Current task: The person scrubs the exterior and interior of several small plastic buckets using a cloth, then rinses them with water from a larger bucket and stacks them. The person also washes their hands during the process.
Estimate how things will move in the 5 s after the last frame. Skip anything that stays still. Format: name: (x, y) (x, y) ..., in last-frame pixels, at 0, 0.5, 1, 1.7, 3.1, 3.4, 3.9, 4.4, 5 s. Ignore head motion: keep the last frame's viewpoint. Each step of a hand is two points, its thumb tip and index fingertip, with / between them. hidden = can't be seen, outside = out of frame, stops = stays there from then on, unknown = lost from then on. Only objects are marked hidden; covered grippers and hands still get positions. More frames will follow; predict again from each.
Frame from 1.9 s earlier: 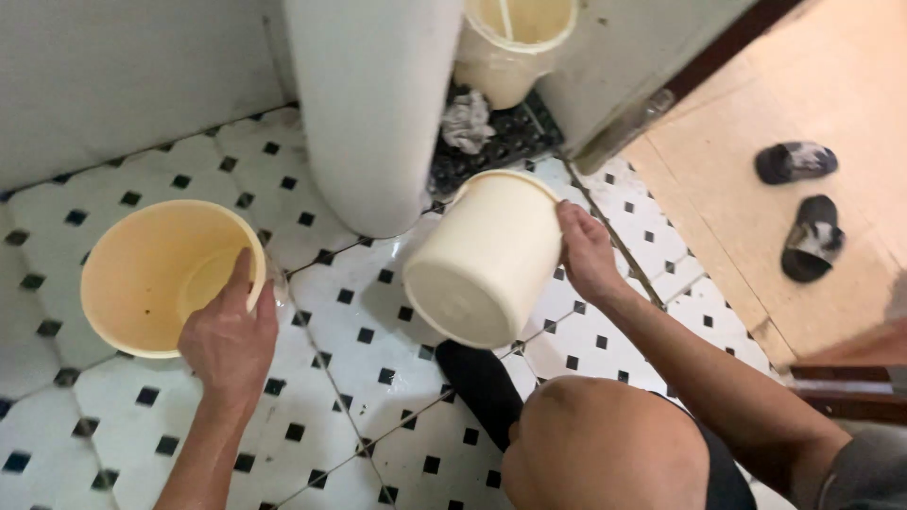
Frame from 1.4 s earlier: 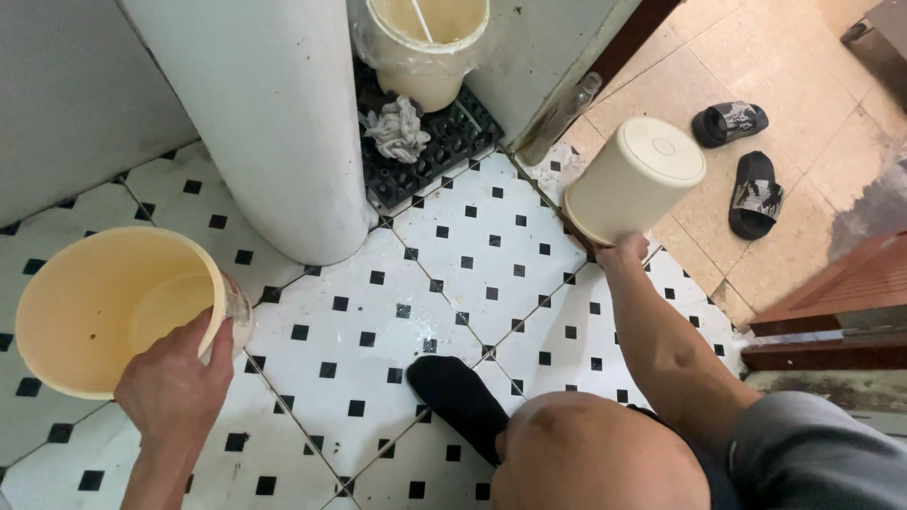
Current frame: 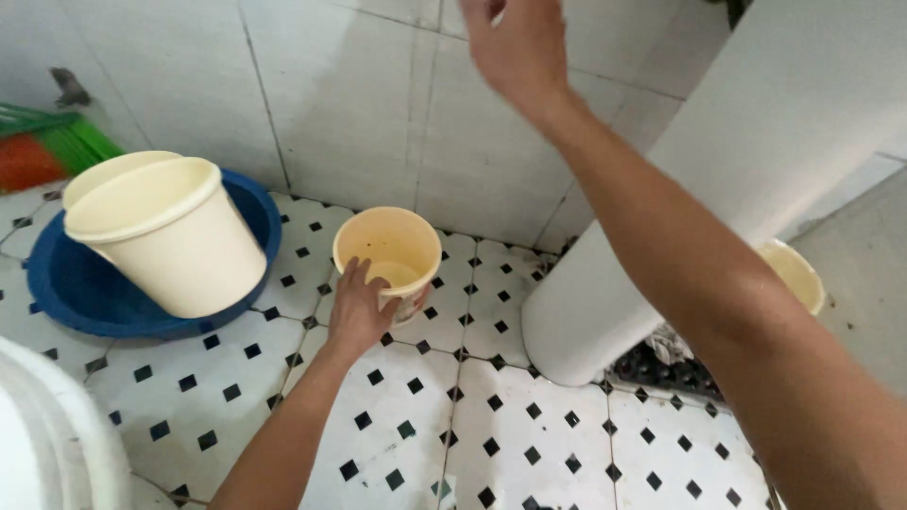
pale orange plastic bucket: (387, 262) (393, 252) (393, 246) (383, 281) (358, 287) (376, 285) (373, 278) (370, 283) (339, 281)
left hand: (393, 298)/(384, 282) (400, 295)/(388, 279) (405, 288)/(388, 278) (335, 267)/(321, 252) (369, 333)/(356, 319) (384, 329)/(387, 320) (381, 329)/(388, 317) (390, 330)/(364, 312) (339, 263)/(333, 274)

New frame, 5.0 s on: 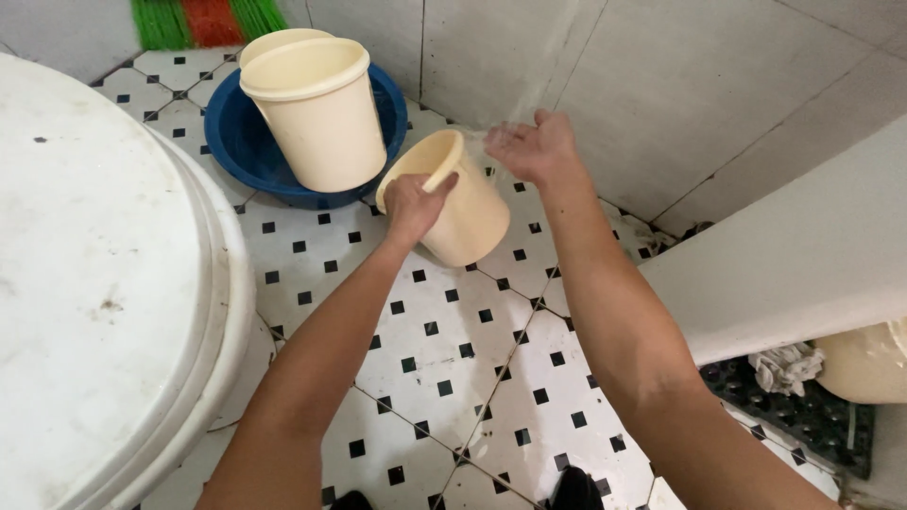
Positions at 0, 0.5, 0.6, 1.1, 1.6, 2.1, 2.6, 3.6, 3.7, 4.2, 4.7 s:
pale orange plastic bucket: (446, 198) (455, 170) (446, 154) (458, 210) (490, 187) (498, 199) (475, 196) (503, 195) (505, 200) (646, 210) (650, 206)
cream bucket with red label: (316, 116) (316, 116) (316, 116) (316, 116) (316, 116) (316, 116) (316, 116) (400, 115) (416, 121) (479, 204) (483, 216)
left hand: (453, 180)/(442, 189) (403, 154)/(414, 167) (393, 159)/(410, 173) (399, 160)/(407, 180) (508, 228)/(490, 224) (478, 168)/(486, 153) (432, 192)/(433, 163) (432, 151)/(404, 136) (444, 164)/(420, 148) (495, 251)/(472, 222) (448, 175)/(436, 158)
right hand: (537, 113)/(499, 125) (536, 110)/(497, 119) (545, 105)/(506, 112) (561, 92)/(517, 105) (551, 94)/(505, 104) (538, 100)/(493, 111) (545, 100)/(501, 112) (484, 214)/(485, 193) (493, 246)/(501, 229) (583, 191)/(594, 164) (528, 129)/(489, 138)

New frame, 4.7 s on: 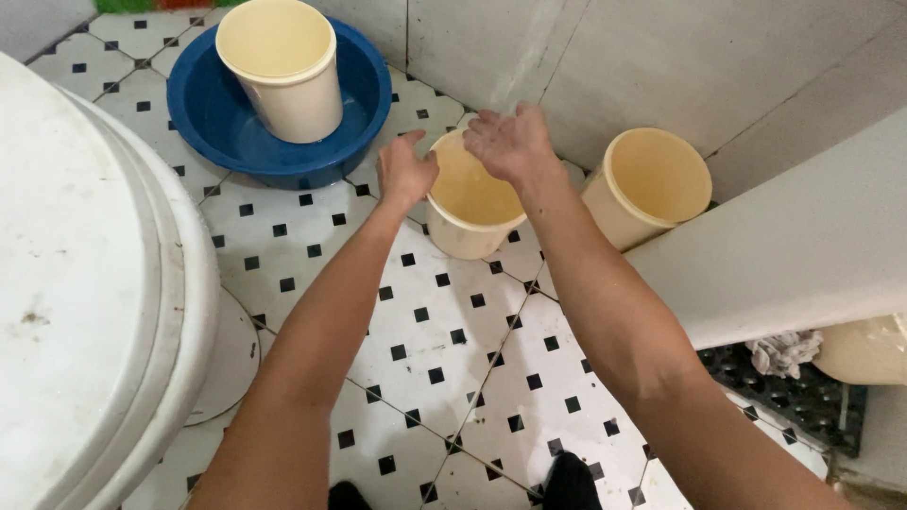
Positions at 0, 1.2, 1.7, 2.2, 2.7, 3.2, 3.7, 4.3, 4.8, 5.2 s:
cream bucket with red label: (475, 198) (457, 187) (450, 180) (439, 159) (436, 200) (490, 185) (478, 186) (514, 151) (565, 136) (565, 136)
cream bucket with red label: (281, 68) (281, 68) (281, 68) (281, 68) (281, 68) (281, 68) (275, 69) (350, 39) (453, 186) (463, 192)
left hand: (434, 156)/(422, 139) (458, 229)/(443, 190) (466, 154)/(453, 167) (373, 153)/(396, 165) (369, 154)/(384, 177) (519, 219)/(508, 209) (332, 115)/(303, 72) (396, 80)/(367, 81) (478, 229)/(454, 223) (443, 145)/(429, 145)
right hand: (519, 104)/(479, 115) (527, 95)/(492, 104) (524, 80)/(492, 98) (540, 79)/(503, 97) (551, 69)/(505, 88) (545, 73)/(499, 86) (515, 121)/(484, 137) (490, 188)/(496, 177) (552, 90)/(525, 100) (519, 96)/(479, 112)

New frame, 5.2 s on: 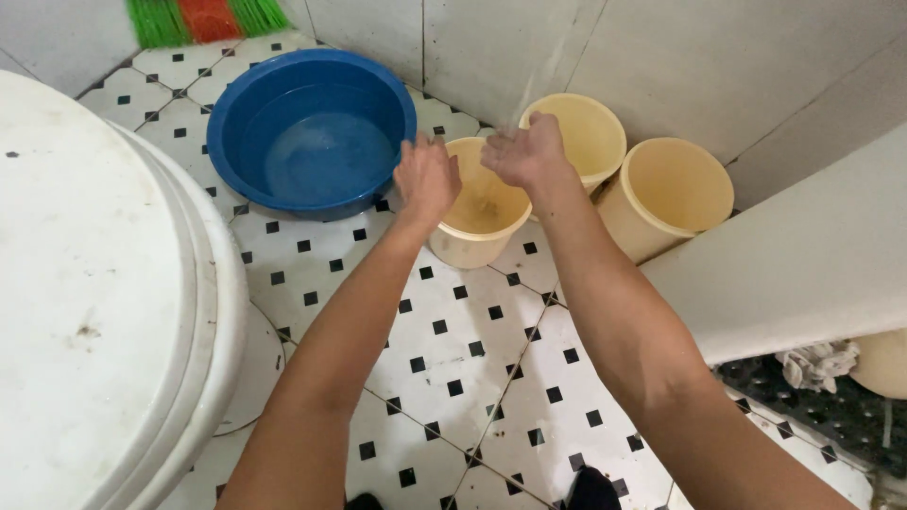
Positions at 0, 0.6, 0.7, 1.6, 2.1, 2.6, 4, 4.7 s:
cream bucket with red label: (478, 205) (473, 200) (471, 191) (455, 193) (459, 160) (453, 166) (484, 186) (487, 220)
left hand: (458, 160)/(444, 159) (429, 170)/(417, 159) (433, 184)/(423, 176) (470, 230)/(452, 227) (467, 142)/(456, 165) (409, 162)/(413, 158) (465, 164)/(442, 144) (502, 159)/(500, 155)
right hand: (532, 112)/(493, 128) (532, 116)/(495, 131) (533, 114)/(494, 130) (538, 111)/(499, 126) (548, 97)/(504, 106) (546, 105)/(505, 113) (535, 117)/(500, 129) (555, 104)/(517, 119)

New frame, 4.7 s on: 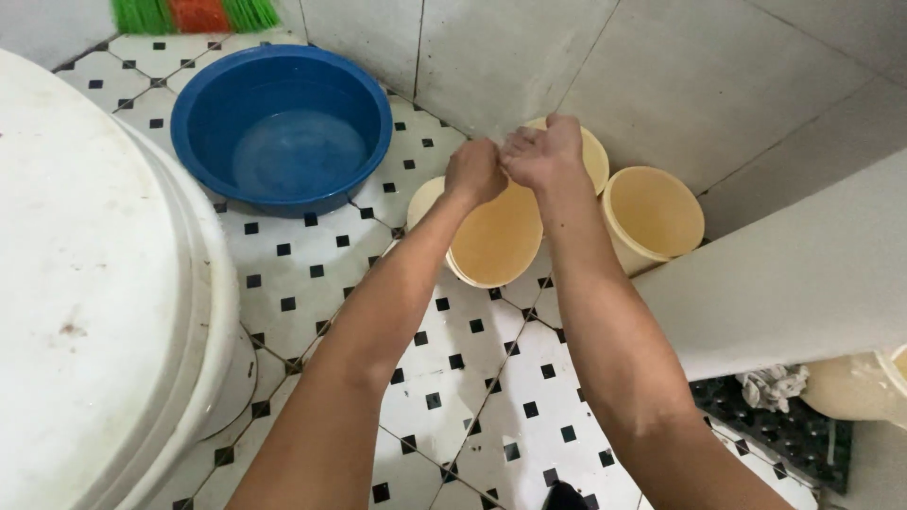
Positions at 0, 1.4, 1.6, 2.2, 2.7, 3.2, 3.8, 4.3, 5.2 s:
pale orange plastic bucket: (652, 218) (652, 218) (652, 218) (652, 218) (652, 218) (652, 218) (652, 218) (609, 187) (534, 116)
cream bucket with red label: (582, 156) (582, 156) (582, 156) (558, 168) (500, 129) (459, 78) (432, 270) (402, 300) (411, 342)
cream bucket with red label: (482, 229) (429, 194) (418, 189) (383, 96) (377, 188) (366, 253) (480, 117) (468, 182) (481, 241)
left hand: (497, 167)/(495, 163) (474, 222)/(455, 215) (424, 157)/(416, 178) (306, 118)/(329, 110) (313, 180)/(346, 176) (330, 208)/(366, 205) (410, 179)/(441, 185) (386, 195)/(408, 213) (422, 228)/(432, 237)

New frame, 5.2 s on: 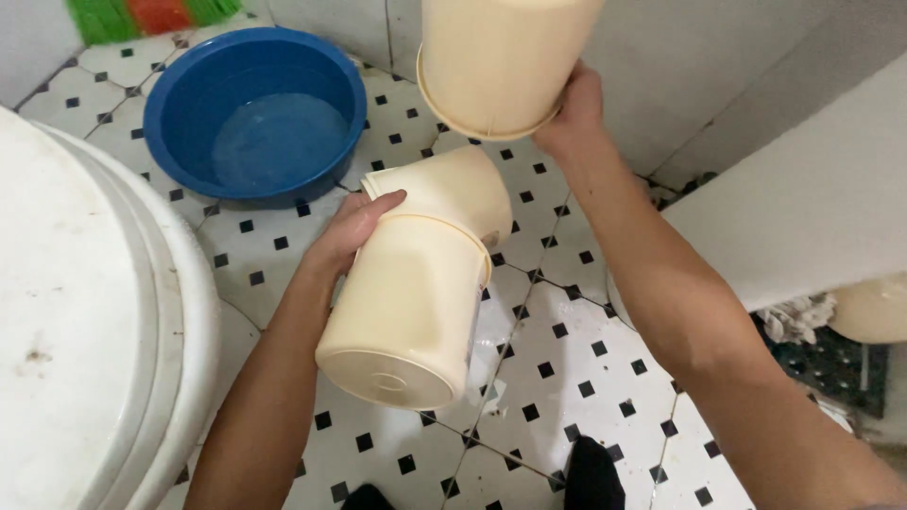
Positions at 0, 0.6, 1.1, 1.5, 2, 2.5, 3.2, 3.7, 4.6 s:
pale orange plastic bucket: (503, 64) (864, 424) outside outside outside stops
cream bucket with red label: (405, 312) (585, 362) (708, 421) (745, 428) (765, 386) (890, 465) (873, 466) (698, 472) outside
cream bucket with red label: (451, 191) outside outside outside outside outside outside outside outside
left hand: (403, 196)/(415, 205) (691, 320)/(645, 308) (830, 443)/(770, 397) (868, 431)/(807, 398) (890, 491)/(863, 452) outside (888, 302)/(840, 342) (701, 304)/(677, 357) outside
right hand: (564, 56)/(537, 41) outside/(877, 378) outside outside outside outside outside outside/(703, 493) outside

